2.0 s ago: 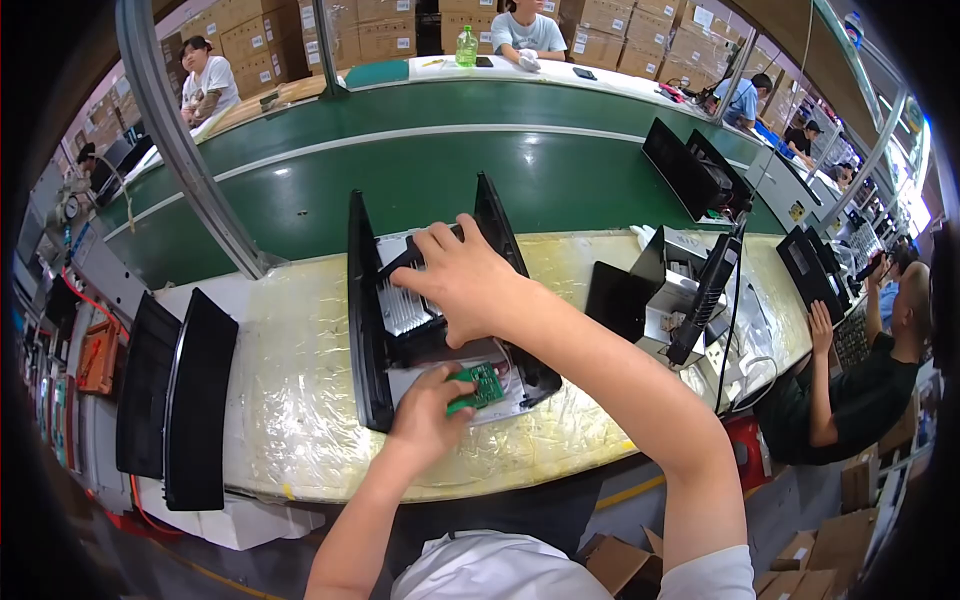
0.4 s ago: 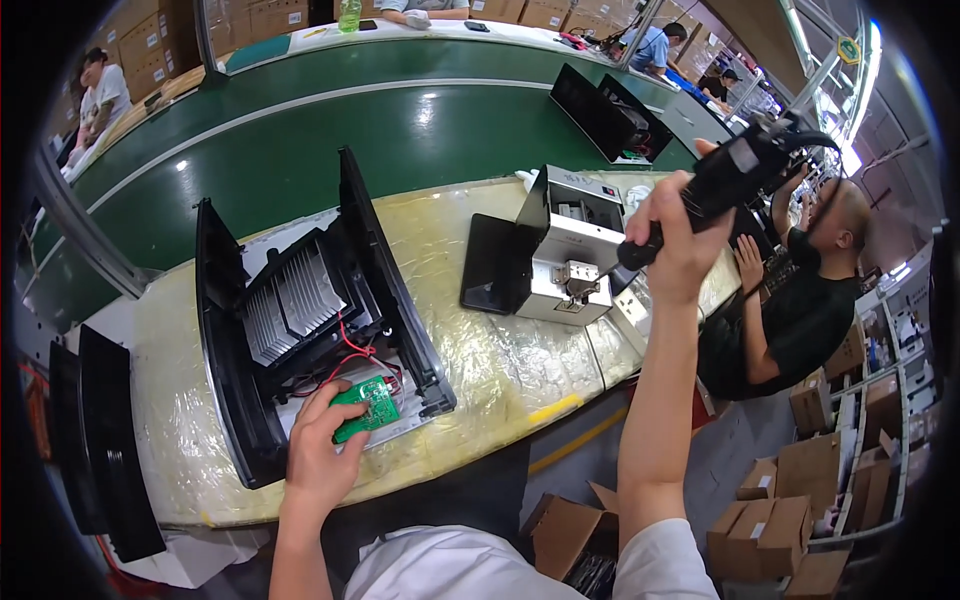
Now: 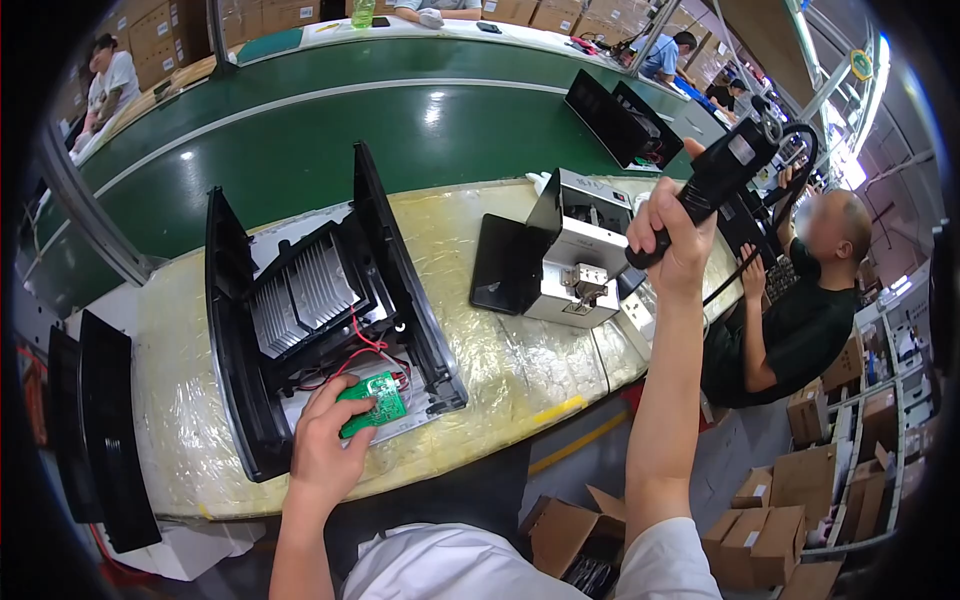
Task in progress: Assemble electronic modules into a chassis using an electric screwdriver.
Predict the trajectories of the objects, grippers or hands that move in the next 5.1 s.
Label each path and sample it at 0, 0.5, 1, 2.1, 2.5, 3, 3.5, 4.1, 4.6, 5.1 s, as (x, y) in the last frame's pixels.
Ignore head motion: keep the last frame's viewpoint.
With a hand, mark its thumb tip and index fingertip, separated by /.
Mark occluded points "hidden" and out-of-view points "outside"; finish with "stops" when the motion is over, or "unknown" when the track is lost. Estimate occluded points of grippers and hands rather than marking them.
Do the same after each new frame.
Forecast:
black electric screwdriver: (711, 183) (747, 361) (551, 253) (807, 292) (722, 201) (786, 292) (764, 434) (764, 437) (689, 392) (519, 264)
green circuit board: (370, 403) (393, 391) (395, 392) (374, 403) (378, 397) stops
left hand: (368, 433)/(365, 405) (418, 413)/(418, 389) (425, 415)/(427, 390) (374, 429)/(369, 404) (353, 442)/(351, 431) (407, 470)/(399, 453) (479, 457)/(477, 440) (475, 462)/(479, 446) (429, 450)/(400, 410) (436, 445)/(408, 408)
right hand: (664, 193)/(684, 138) (711, 341)/(749, 182) (422, 287)/(486, 191) (777, 238)/(754, 263) (662, 196)/(692, 158) (753, 282)/(746, 249) (747, 467)/(827, 345) (752, 472)/(822, 361) (602, 403)/(663, 286) (374, 310)/(420, 212)

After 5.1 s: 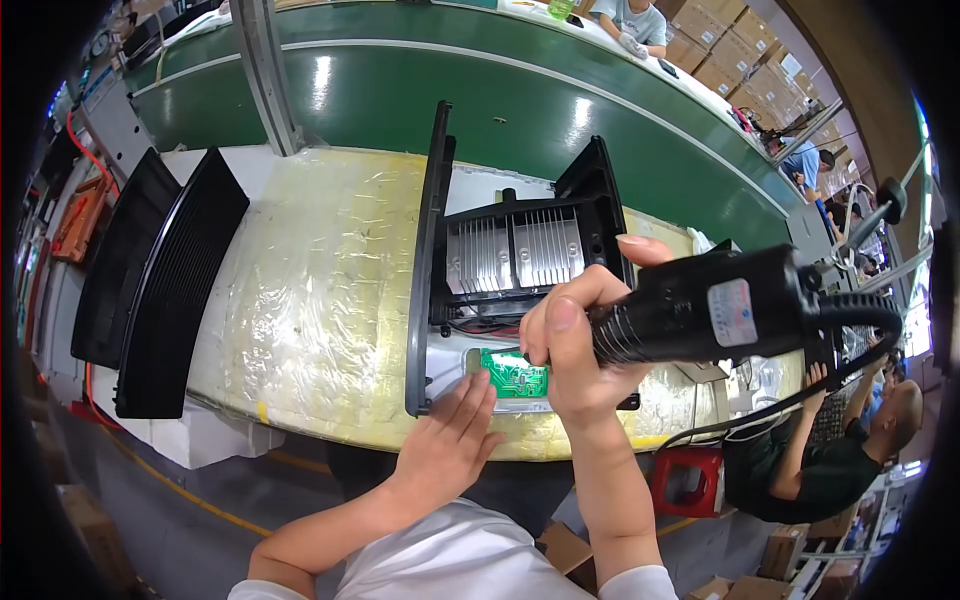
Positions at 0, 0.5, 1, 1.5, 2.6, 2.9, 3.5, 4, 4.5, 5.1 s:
black electric screwdriver: (690, 310) (682, 299) (661, 283) (856, 373) (814, 295) (810, 302) (833, 468) (714, 382) (706, 365) (830, 436)
left hand: (494, 436)/(488, 392) (492, 439)/(486, 396) (485, 438)/(482, 395) (432, 437)/(439, 393) (415, 430)/(427, 389) (424, 429)/(441, 389) (471, 433)/(485, 396) (485, 433)/(498, 398) (476, 434)/(490, 400) (428, 438)/(449, 405)
right hand: (554, 295)/(629, 232) (538, 297)/(603, 241) (505, 295)/(558, 241) (816, 335)/(859, 313) (765, 282)/(791, 249) (758, 294)/(778, 257) (832, 484)/(883, 392) (584, 377)/(665, 316) (543, 371)/(600, 323) (818, 429)/(839, 390)

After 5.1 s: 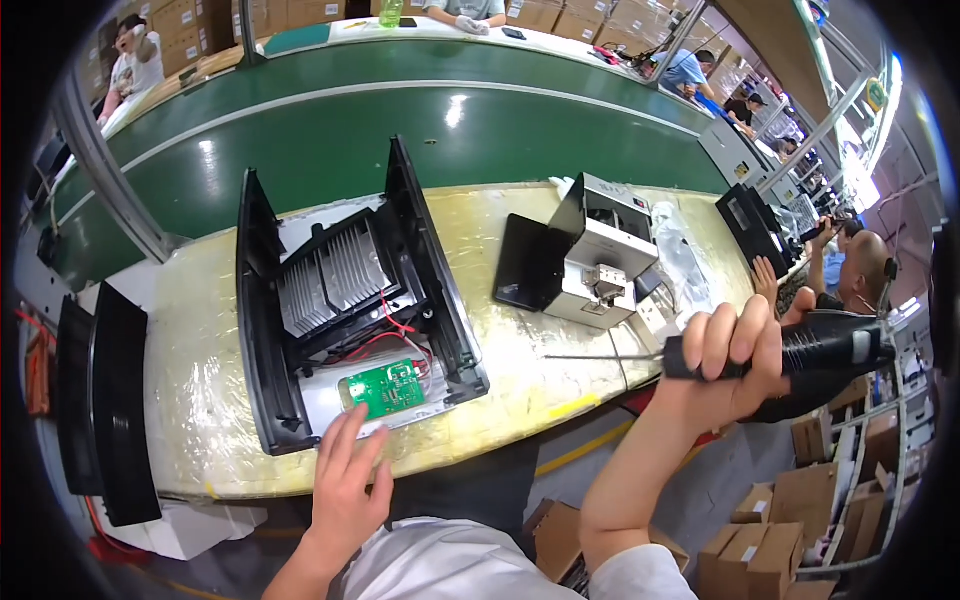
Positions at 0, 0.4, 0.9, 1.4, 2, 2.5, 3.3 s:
black electric screwdriver: (787, 348) (685, 290) (621, 255) stops
heatsink module in black frame: (333, 279) (347, 281) (364, 269) (382, 305) (383, 313) (384, 314) (400, 309)
left hand: (383, 468)/(387, 432) (355, 343)/(345, 230) (383, 328)/(375, 201) (389, 360)/(403, 231) (384, 365)/(406, 250) (394, 368)/(407, 257) (430, 322)/(414, 249)
right hand: (778, 338)/(789, 288) (662, 287)/(690, 272) (477, 316)/(480, 252) (482, 306)/(488, 247) (478, 301)/(480, 248) (484, 299)/(490, 256) (431, 418)/(426, 401)

